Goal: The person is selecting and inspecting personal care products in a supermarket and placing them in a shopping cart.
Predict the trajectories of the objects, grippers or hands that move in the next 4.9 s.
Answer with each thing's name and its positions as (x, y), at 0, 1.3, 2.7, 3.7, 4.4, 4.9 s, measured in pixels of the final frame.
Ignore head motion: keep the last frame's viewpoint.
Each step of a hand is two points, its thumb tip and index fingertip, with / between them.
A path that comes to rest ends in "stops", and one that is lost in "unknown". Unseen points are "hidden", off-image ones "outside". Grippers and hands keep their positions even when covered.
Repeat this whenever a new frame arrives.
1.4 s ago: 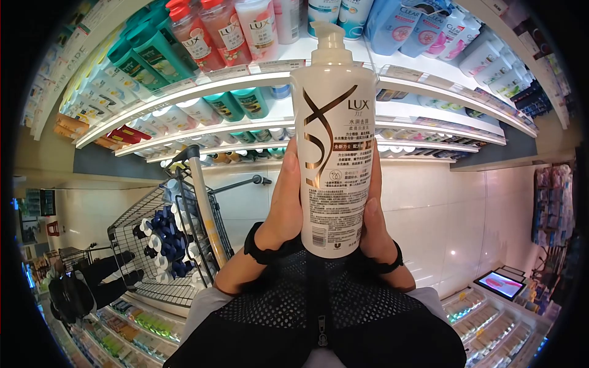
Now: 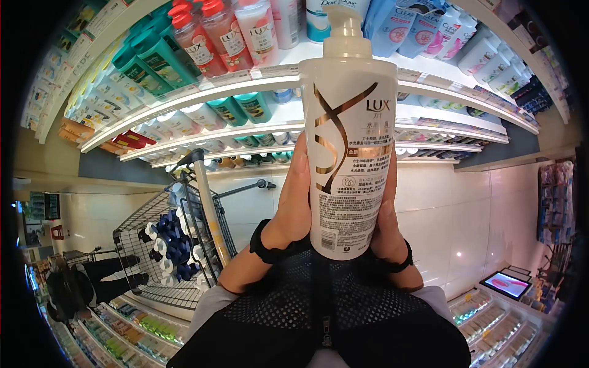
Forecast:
white LUX pump bottle: (348, 152) (375, 115) (356, 103) (343, 110) (342, 112) (345, 115)
left hand: (303, 157)/(317, 120) (333, 77)/(365, 83) (306, 75)/(352, 78) unknown
right hand: (390, 197)/(377, 144) (420, 139)/(407, 104) (414, 127)/(399, 90) (388, 143)/(391, 94) (384, 150)/(393, 96) (396, 153)/(394, 100)

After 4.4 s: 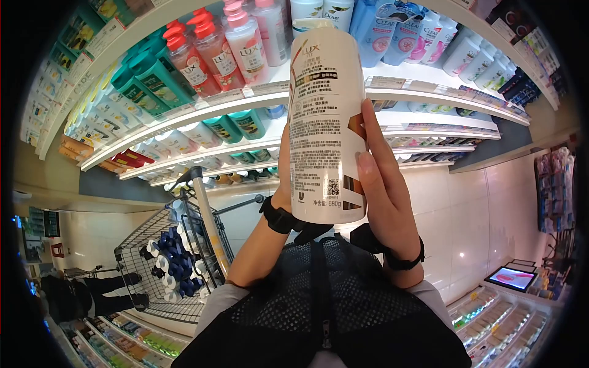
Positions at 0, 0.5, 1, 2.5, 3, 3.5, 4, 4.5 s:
white LUX pump bottle: (327, 124) (329, 127) (328, 123) (144, 285) (149, 267) (169, 246) (173, 238) (170, 230)
left hand: (293, 119)/(327, 109) (282, 113)/(324, 102) (285, 108)/(313, 108) (136, 302)/(125, 302) (149, 272)/(135, 276) (169, 330)/(164, 327) (172, 320)/(168, 317) (170, 309)/(167, 306)
right hand: (364, 156)/(370, 106) (375, 157)/(373, 110) (370, 138)/(339, 126) (143, 298)/(126, 293) (131, 283)/(125, 279) (161, 252)/(153, 251) (164, 239)/(159, 238) (164, 234)/(152, 232)

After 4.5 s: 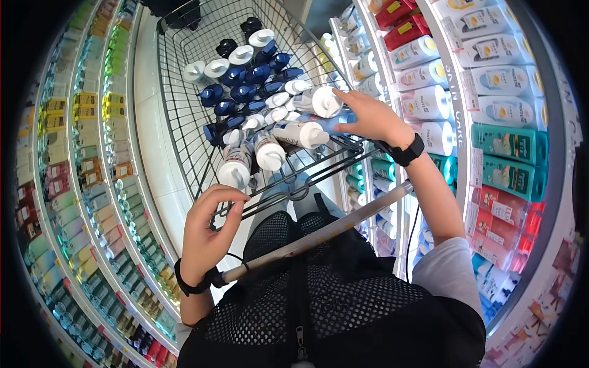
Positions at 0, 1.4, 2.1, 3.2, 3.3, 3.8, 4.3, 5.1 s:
green Hazeline pump bottle: (443, 168) (422, 189) (414, 203) (446, 286) (445, 286) (444, 297) (443, 291) (449, 282)
left hand: (239, 204)/(243, 196) (426, 238)/(432, 226) (426, 215)/(445, 210) (456, 328)/(468, 306) (458, 325)/(468, 303) (459, 328)/(469, 305) (462, 322)/(469, 303) (473, 318)/(475, 301)
right hand: (342, 124)/(338, 94) (442, 206)/(439, 200) (422, 222)/(433, 212) (450, 339)/(458, 311) (448, 340)/(455, 313) unknown

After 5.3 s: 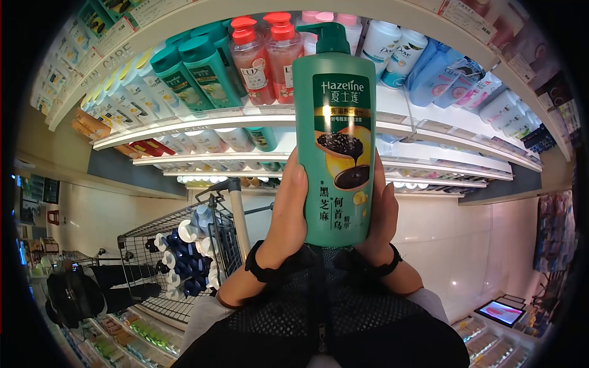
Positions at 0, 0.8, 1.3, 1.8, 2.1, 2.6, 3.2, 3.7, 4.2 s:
green Hazeline pump bottle: (336, 149) (334, 149) (335, 153) (325, 152) (331, 159) (336, 161) (335, 163) (324, 149) (312, 163)
left hand: (297, 166)/(311, 140) (295, 158)/(317, 146) (297, 162)/(314, 145) (291, 175)/(304, 145) (295, 192)/(302, 152) (304, 191)/(304, 153) (305, 190)/(306, 154) (340, 199)/(294, 143) (301, 175)/(286, 131)
right hand: (391, 176)/(364, 143) (391, 169)/(362, 139) (389, 172)/(360, 143) (379, 190)/(355, 143) (377, 205)/(363, 150) (375, 211)/(362, 154) (337, 213)/(347, 155) (319, 194)/(350, 146) (338, 185)/(312, 169)

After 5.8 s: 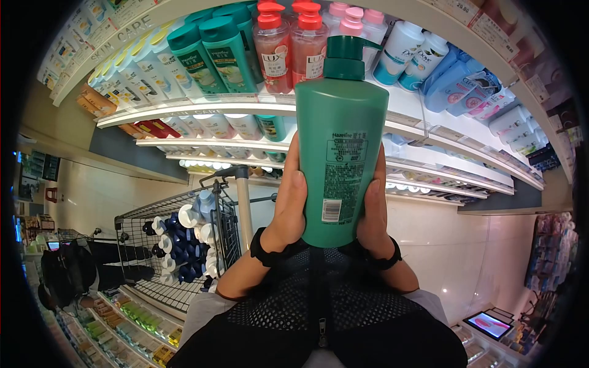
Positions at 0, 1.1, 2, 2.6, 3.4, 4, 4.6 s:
green Hazeline pump bottle: (338, 160) (341, 160) (337, 156) (336, 147) (349, 131) (350, 137) (347, 141)
left hand: (298, 170)/(303, 127) (302, 170)/(304, 127) (302, 160)/(304, 124) (300, 135)/(308, 109) (322, 111)/(332, 93) (318, 122)/(322, 98) (315, 124)/(321, 101)
right hand: (381, 178)/(370, 135) (380, 181)/(378, 141) (383, 167)/(368, 129) (384, 145)/(366, 117) (391, 126)/(372, 101) (395, 135)/(377, 107) unknown

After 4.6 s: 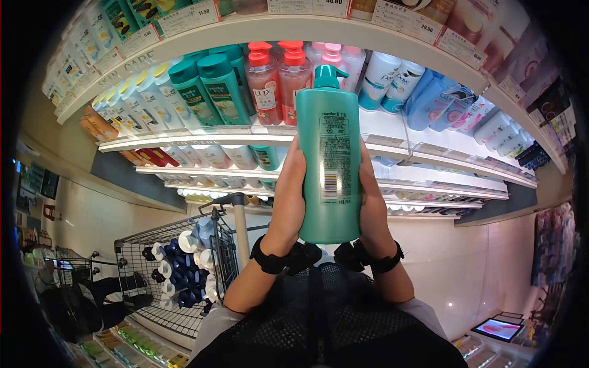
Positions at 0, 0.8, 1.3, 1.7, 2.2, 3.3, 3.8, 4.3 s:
green Hazeline pump bottle: (329, 165) (325, 171) (326, 171) (325, 172) (311, 181) (274, 211) (136, 295) (156, 294)

